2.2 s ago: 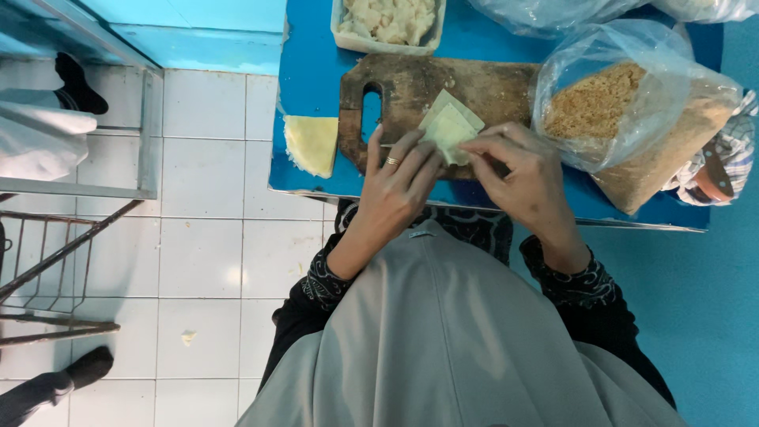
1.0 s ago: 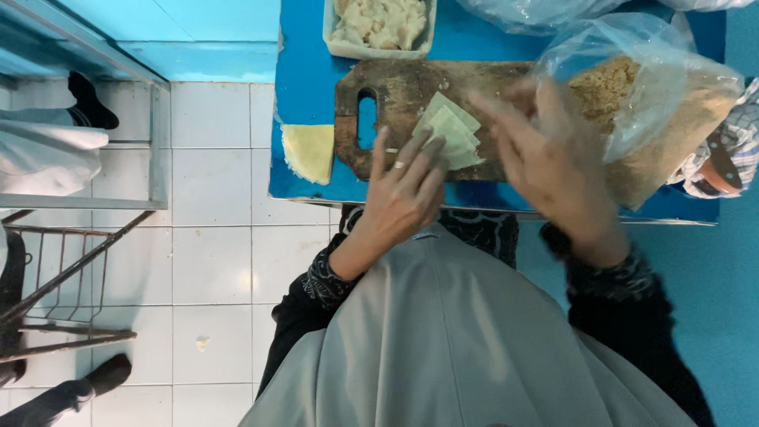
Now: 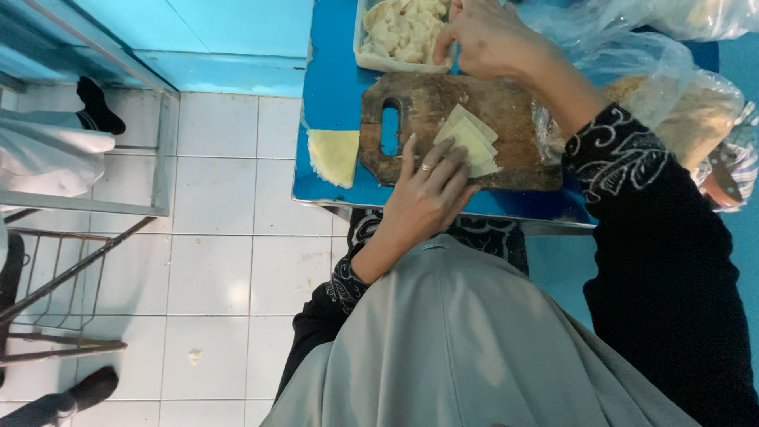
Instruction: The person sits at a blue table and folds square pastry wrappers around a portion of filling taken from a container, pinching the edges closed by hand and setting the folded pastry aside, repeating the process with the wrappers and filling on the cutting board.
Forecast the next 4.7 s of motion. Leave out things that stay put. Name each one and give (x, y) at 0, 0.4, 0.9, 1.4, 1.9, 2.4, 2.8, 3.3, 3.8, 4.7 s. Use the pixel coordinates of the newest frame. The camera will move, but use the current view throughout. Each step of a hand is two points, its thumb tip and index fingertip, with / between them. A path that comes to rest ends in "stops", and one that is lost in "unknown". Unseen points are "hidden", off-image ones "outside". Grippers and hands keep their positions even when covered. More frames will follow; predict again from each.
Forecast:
checkered cloth: (740, 160) (740, 160) (740, 160) (740, 160) (740, 160) (740, 160) (740, 160) (740, 160) (740, 160) (716, 95)
left hand: (474, 189)/(461, 167) (474, 197)/(457, 166) (478, 204)/(457, 167) (480, 204)/(461, 166) (476, 207)/(457, 167) (471, 206)/(451, 166) (466, 210)/(448, 169) (459, 197)/(451, 172) stops
right hand: (455, 51)/(428, 55) (465, 49)/(435, 52) (494, 144)/(456, 130) (507, 60)/(453, 39) (490, 65)/(465, 60) (486, 145)/(457, 110) (553, 126)/(534, 82) (584, 199)/(709, 156) (613, 200)/(755, 184) (673, 151)/(731, 98)

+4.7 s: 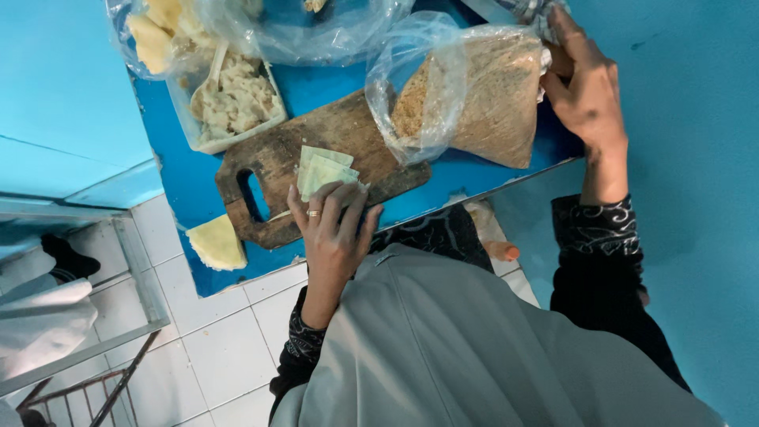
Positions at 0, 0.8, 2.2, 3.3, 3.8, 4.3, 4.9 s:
pale pastry wrapper: (326, 177) (326, 177) (327, 182) (337, 174) (342, 176) stops
checkered cloth: (540, 18) (554, 38) stops
left hand: (377, 207)/(362, 194) (353, 211)/(340, 204) (340, 197)/(335, 197) (353, 192)/(345, 183) (355, 194)/(347, 190) (349, 187)/(341, 183) (346, 181)/(338, 181)
right hand: (546, 72)/(562, 9) (517, 131)/(593, 71) (361, 186)/(346, 166) (381, 182)/(361, 173) (374, 184)/(366, 176) (361, 191)/(370, 173) (363, 183)/(362, 168)

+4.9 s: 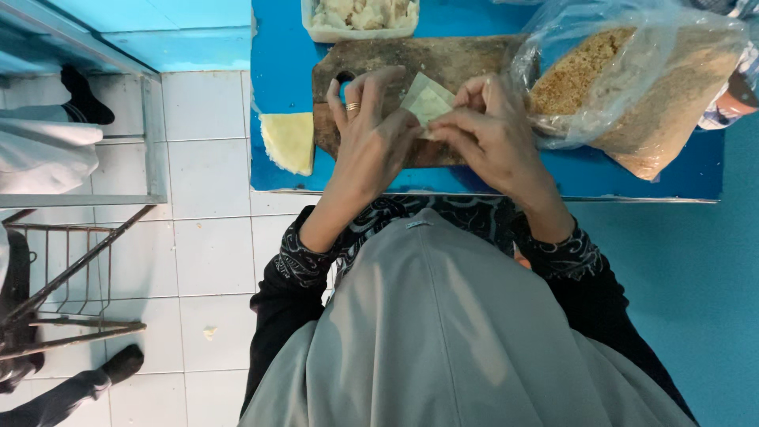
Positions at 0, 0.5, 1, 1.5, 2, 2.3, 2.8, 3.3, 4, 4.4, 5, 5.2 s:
pale pastry wrapper: (427, 121) (428, 115) (426, 116) (432, 113) (427, 109) (436, 116) (440, 121) (439, 115) (444, 96) (482, 28) hidden hidden
left hand: (417, 132)/(408, 128) (415, 120)/(409, 119) (418, 128)/(410, 121) (422, 122)/(416, 113) (416, 106)/(409, 84) (402, 119)/(403, 107) (426, 131)/(426, 123) (429, 115)/(417, 108) (423, 126)/(418, 94) (422, 128)/(423, 110) (429, 134)/(423, 117) (418, 134)/(407, 119)
right hand: (433, 141)/(438, 125) (432, 126)/(441, 118) (429, 132)/(434, 117) (438, 122)/(447, 116) (441, 97)/(452, 84) (450, 79)/(459, 72) (448, 128)/(455, 117) (442, 117)/(458, 111) (462, 59)/(472, 52) (487, 36)/(495, 25) (567, 3)/outside (568, 78)/(567, 55)

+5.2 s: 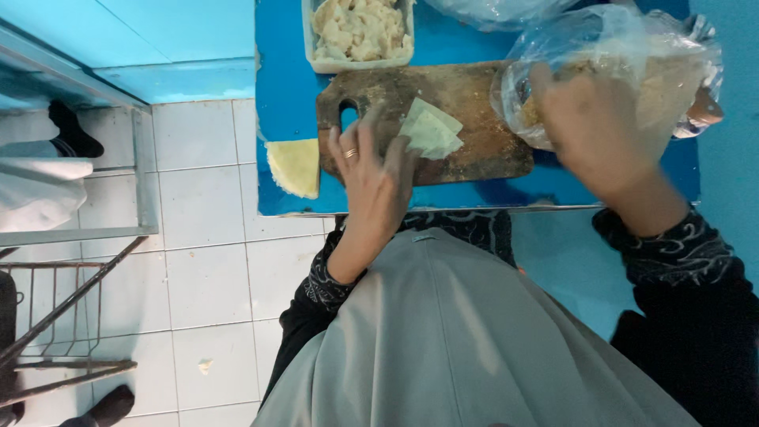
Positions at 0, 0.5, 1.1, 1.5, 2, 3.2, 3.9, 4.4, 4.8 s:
left hand: (415, 154)/(403, 140) (403, 157)/(392, 146) (404, 156)/(397, 151) (413, 154)/(408, 146) (401, 153)/(398, 133) (411, 162)/(412, 139) (409, 167)/(413, 147) (422, 152)/(422, 126) (420, 151)/(417, 137)
right hand: (553, 96)/(550, 75) (542, 115)/(539, 99) (426, 158)/(426, 139) (480, 150)/(469, 138) (466, 154)/(467, 139) (458, 159)/(464, 150) (451, 158)/(457, 150) (456, 155)/(465, 146) (449, 152)/(454, 146)

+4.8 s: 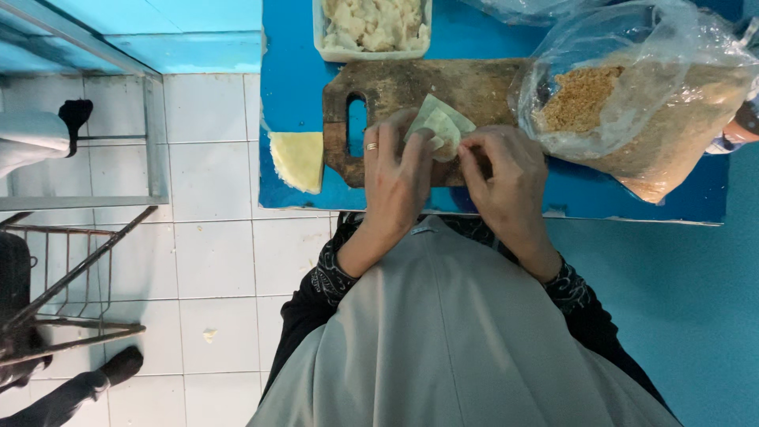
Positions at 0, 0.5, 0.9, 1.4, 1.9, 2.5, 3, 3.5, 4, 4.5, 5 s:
pale pastry wrapper: (442, 136) (440, 135) (436, 131) (440, 128) (437, 126) (433, 122) (435, 120) (431, 115) (436, 107) (442, 116) (432, 106)
left hand: (429, 147)/(428, 132) (431, 156)/(429, 139) (425, 140)/(426, 131) (434, 135)/(424, 129) (429, 133)/(427, 125) (426, 137)/(424, 131) (429, 129)/(424, 119) (419, 121)/(424, 91) (428, 124)/(431, 103) (429, 124)/(428, 114) (417, 111)/(419, 85)
right hand: (459, 149)/(466, 143) (456, 145)/(456, 134) (443, 146)/(450, 134) (443, 133)/(450, 122) (443, 130)/(452, 119) (439, 129)/(444, 121) (436, 132)/(447, 124) (441, 112)/(452, 108) (429, 88)/(457, 78) (442, 123)/(454, 117) (441, 101)/(454, 95)

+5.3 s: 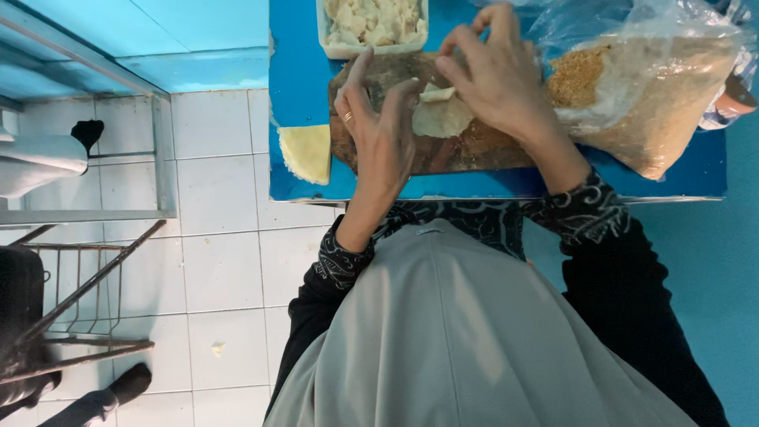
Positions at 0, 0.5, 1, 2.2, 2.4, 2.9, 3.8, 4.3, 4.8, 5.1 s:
pale pastry wrapper: (441, 119) (441, 119) (441, 119) (441, 115) (444, 114) (444, 114) (437, 108) stops
left hand: (409, 100)/(417, 86) (428, 110)/(428, 88) (422, 140)/(402, 118) (414, 128)/(413, 118) (409, 134)/(419, 111) (431, 125)/(429, 110) (422, 132)/(422, 121) (427, 113)/(415, 107) (426, 122)/(417, 113) (421, 112)/(410, 103)
right hand: (444, 70)/(452, 56) (447, 110)/(454, 98) (559, 8)/(571, 10) (468, 123)/(447, 96) (493, 137)/(471, 115) (463, 121)/(474, 114) (450, 139)/(449, 122) (445, 115)/(453, 103) (448, 113)/(456, 105) (446, 108)/(454, 96)

